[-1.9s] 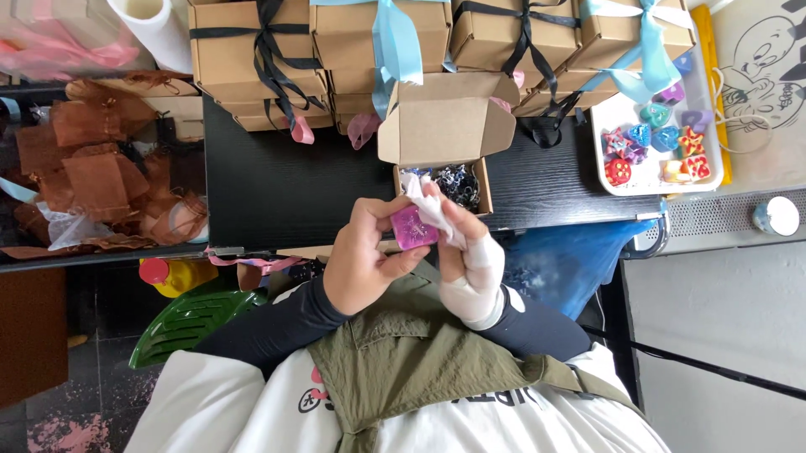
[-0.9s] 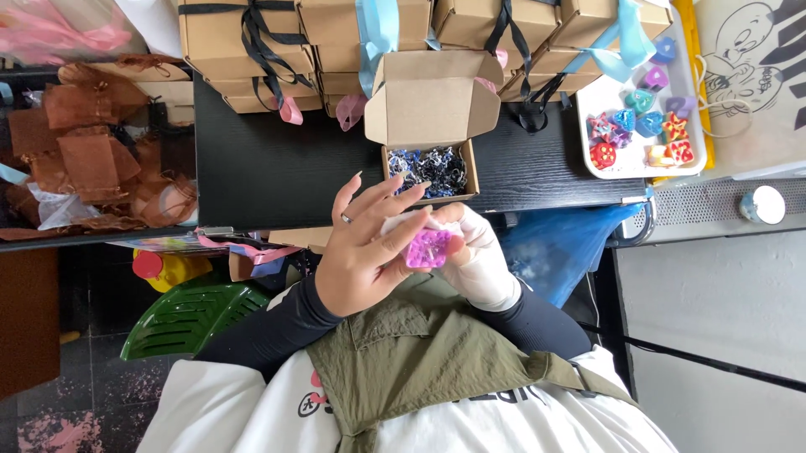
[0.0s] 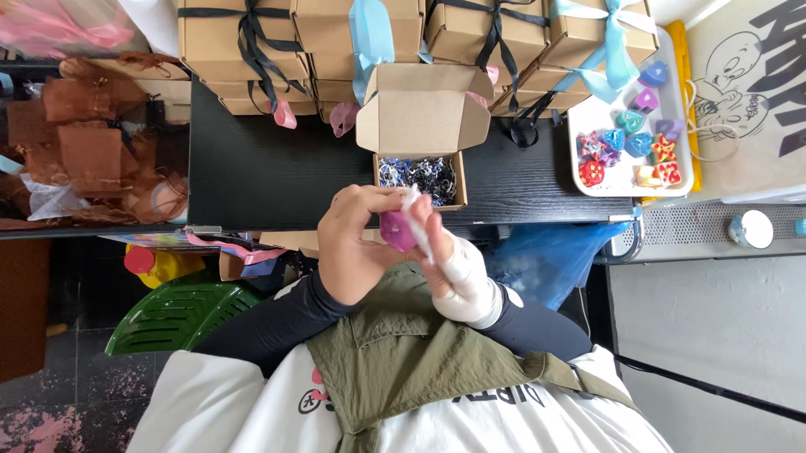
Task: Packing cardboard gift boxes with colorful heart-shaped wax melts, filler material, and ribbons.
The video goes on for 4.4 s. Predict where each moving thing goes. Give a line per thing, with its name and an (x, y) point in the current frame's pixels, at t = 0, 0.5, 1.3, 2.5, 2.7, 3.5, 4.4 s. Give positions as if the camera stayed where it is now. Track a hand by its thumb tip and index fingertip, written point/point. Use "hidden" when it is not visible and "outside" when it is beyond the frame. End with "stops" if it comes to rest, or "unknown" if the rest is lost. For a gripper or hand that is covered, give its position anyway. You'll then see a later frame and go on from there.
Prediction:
pink square wax melt: (397, 229) (396, 243) (417, 208) (339, 170) (338, 172) hidden (331, 169)
pale lavender heart wax melt: (670, 128) (670, 128) (670, 128) (670, 128) (670, 128) (539, 166) (414, 212)
white wipe: (417, 218) (433, 229) (458, 242) hidden hidden (589, 155) (474, 173)
left hand: (423, 241)/(400, 203) (422, 286)/(404, 218) (428, 237)/(417, 188) (355, 187)/(332, 156) (353, 188)/(332, 157) (373, 190)/(369, 166) (403, 227)/(406, 208)
right hand: (429, 253)/(434, 207) (450, 239)/(441, 209) (465, 226)/(454, 191) (692, 130)/(713, 133) (673, 132)/(688, 115) (564, 161)/(549, 150) (465, 196)/(492, 147)

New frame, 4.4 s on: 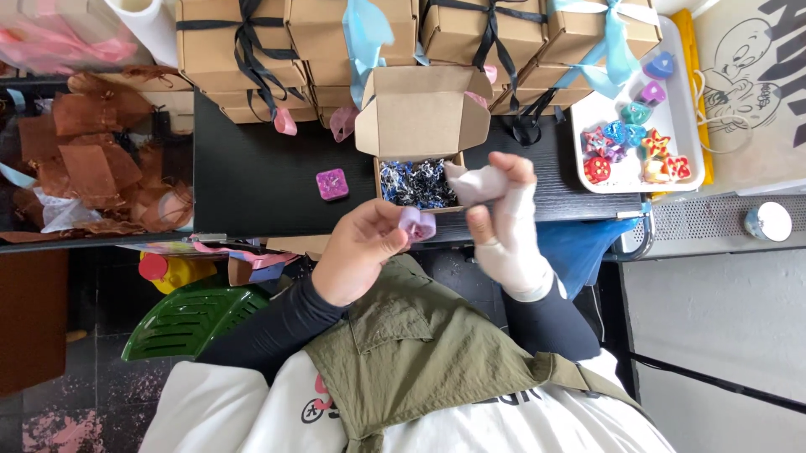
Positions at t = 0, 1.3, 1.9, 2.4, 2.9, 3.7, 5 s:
pale lavender heart wax melt: (417, 224) (403, 248) (434, 255) (383, 228) (290, 178) (303, 184) (303, 184)
purple heart wax melt: (651, 92) (651, 92) (651, 92) (651, 92) (651, 92) (680, 125) (492, 252)
white wipe: (476, 184) (426, 216) (433, 288) (457, 245) hidden hidden (534, 240)
left hand: (407, 239)/(409, 219) (407, 278)/(403, 215) (426, 289)/(439, 236) (405, 257)/(388, 217) (300, 200)/(289, 171) (356, 193)/(348, 172) (502, 282)/(498, 222)
right hand: (467, 207)/(493, 157) (445, 224)/(438, 202) (448, 261)/(405, 211) (454, 246)/(436, 227) (670, 97)/(683, 109) (658, 133)/(710, 94) (533, 242)/(538, 231)

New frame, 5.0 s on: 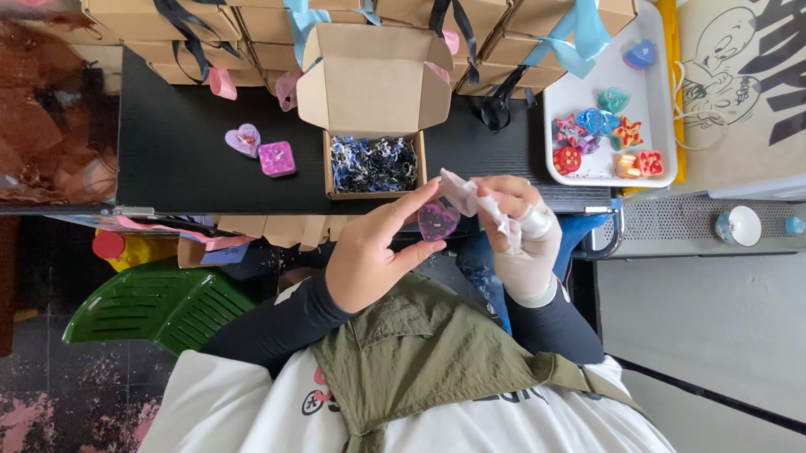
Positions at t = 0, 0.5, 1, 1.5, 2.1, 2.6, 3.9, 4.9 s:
purple heart wax melt: (437, 220) (417, 229) (389, 224) (429, 253) (399, 232) (184, 178) (208, 157) (208, 157)
white wipe: (476, 204) (470, 236) (444, 267) (452, 223) (437, 248) (503, 161) (517, 127) (517, 127)
left hand: (439, 248)/(433, 180) (426, 265)/(418, 183) (413, 251)/(398, 193) (436, 279)/(448, 234) (404, 251)/(403, 209) (211, 191)/(172, 163) (35, 130)/(9, 100) (200, 169)/(232, 164)
right hand: (478, 209)/(480, 195) (427, 236)/(444, 220) (433, 274)/(428, 264) (451, 254)/(423, 188) (443, 243)/(424, 186) (469, 185)/(479, 169) (469, 150)/(480, 138) (458, 178)/(458, 173)

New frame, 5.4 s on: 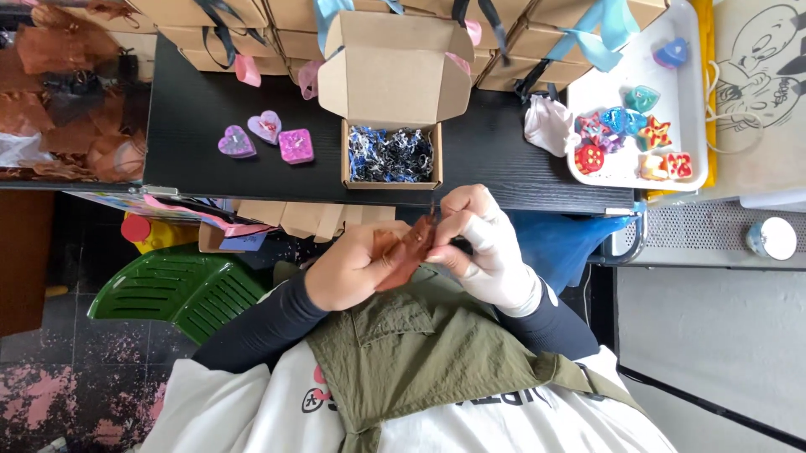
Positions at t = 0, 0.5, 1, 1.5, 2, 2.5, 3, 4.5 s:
pale lavender heart wax melt: (264, 126) (264, 126) (264, 126) (264, 126) (264, 126) (264, 126) hidden (422, 251)
brown organza pouch: (409, 254) (462, 297) (438, 310) (417, 300) (419, 288) (382, 268) (247, 245) (401, 258)
brown organza pouch: hidden (397, 245) (392, 252) (378, 249) (354, 227) hidden hidden hidden
left hand: (410, 246)/(416, 256) (425, 255)/(433, 239) (421, 265)/(419, 260) (410, 256)/(403, 254) (378, 228)/(385, 220) (397, 310)/(406, 284) (285, 247)/(268, 242) (402, 250)/(396, 234)
right hand: (424, 259)/(441, 242) (462, 265)/(470, 256) (473, 287)/(473, 275) (435, 286)/(443, 277) (442, 271)/(466, 269) (406, 293)/(412, 276) (277, 177)/(250, 122) (393, 281)/(411, 228)

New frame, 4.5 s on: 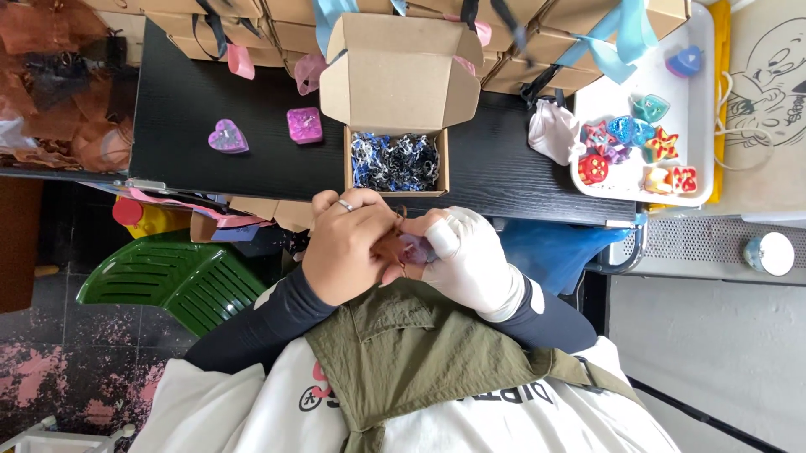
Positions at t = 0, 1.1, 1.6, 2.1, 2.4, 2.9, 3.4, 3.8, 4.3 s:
pale lavender heart wax melt: (417, 249) (438, 241) (443, 236) (422, 251) (415, 247) (405, 241) (394, 235) (401, 263) (393, 259)
brown organza pouch: (395, 255) (430, 246) (436, 246) (428, 256) (430, 232) (423, 233) (416, 237) (422, 264) (419, 264)
left hand: (396, 247)/(390, 231) (434, 260)/(451, 217) (417, 236)/(426, 207) (412, 225)/(419, 226) (406, 215)/(401, 218) (400, 222)/(411, 190) (410, 249)/(407, 233) (412, 280)/(423, 254) (412, 271)/(416, 258)
right hand: (386, 279)/(406, 225) (443, 274)/(451, 239) (436, 267)/(462, 234) (447, 257)/(464, 244) (438, 247)/(460, 232) (440, 244)/(461, 238) (460, 257)/(469, 258) (453, 236)/(435, 236) (430, 236)/(420, 238)

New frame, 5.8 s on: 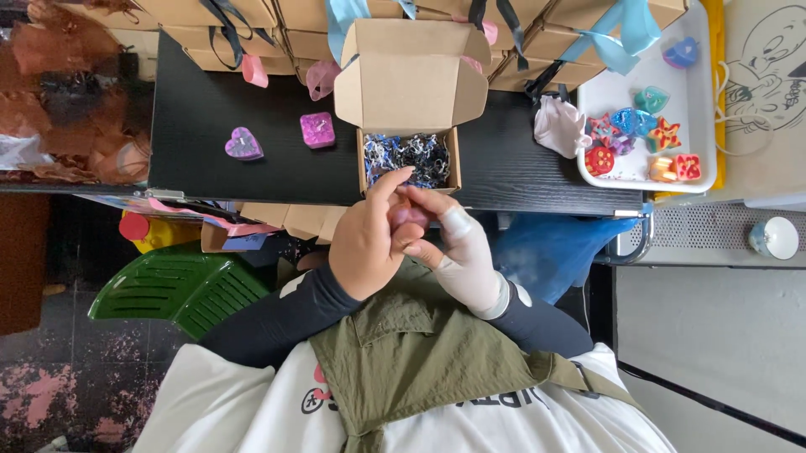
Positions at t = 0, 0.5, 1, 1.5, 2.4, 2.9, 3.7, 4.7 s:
pink square wax melt: (317, 130) (317, 130) (317, 130) (317, 130) (423, 233) (469, 253) (438, 255) (475, 284)
pale lavender heart wax melt: (408, 216) (423, 164) (384, 152) stops
brown organza pouch: (407, 219) (421, 161) (387, 152) stops
brown organza pouch: hidden hidden hidden hidden hidden (387, 203) (396, 197) (398, 271)
left hand: (425, 223)/(403, 171) (391, 204)/(375, 179) (379, 205)/(379, 200) (333, 152)/(306, 109) (429, 262)/(416, 199) (390, 204)/(399, 189) (365, 212)/(406, 153) (394, 210)/(402, 228)
right hand: (405, 245)/(415, 192) (427, 171)/(431, 137) (381, 150)/(395, 126) (402, 160)/(429, 143) (434, 263)/(419, 190) (461, 293)/(454, 222) (446, 289)/(418, 236) (502, 304)/(443, 282)

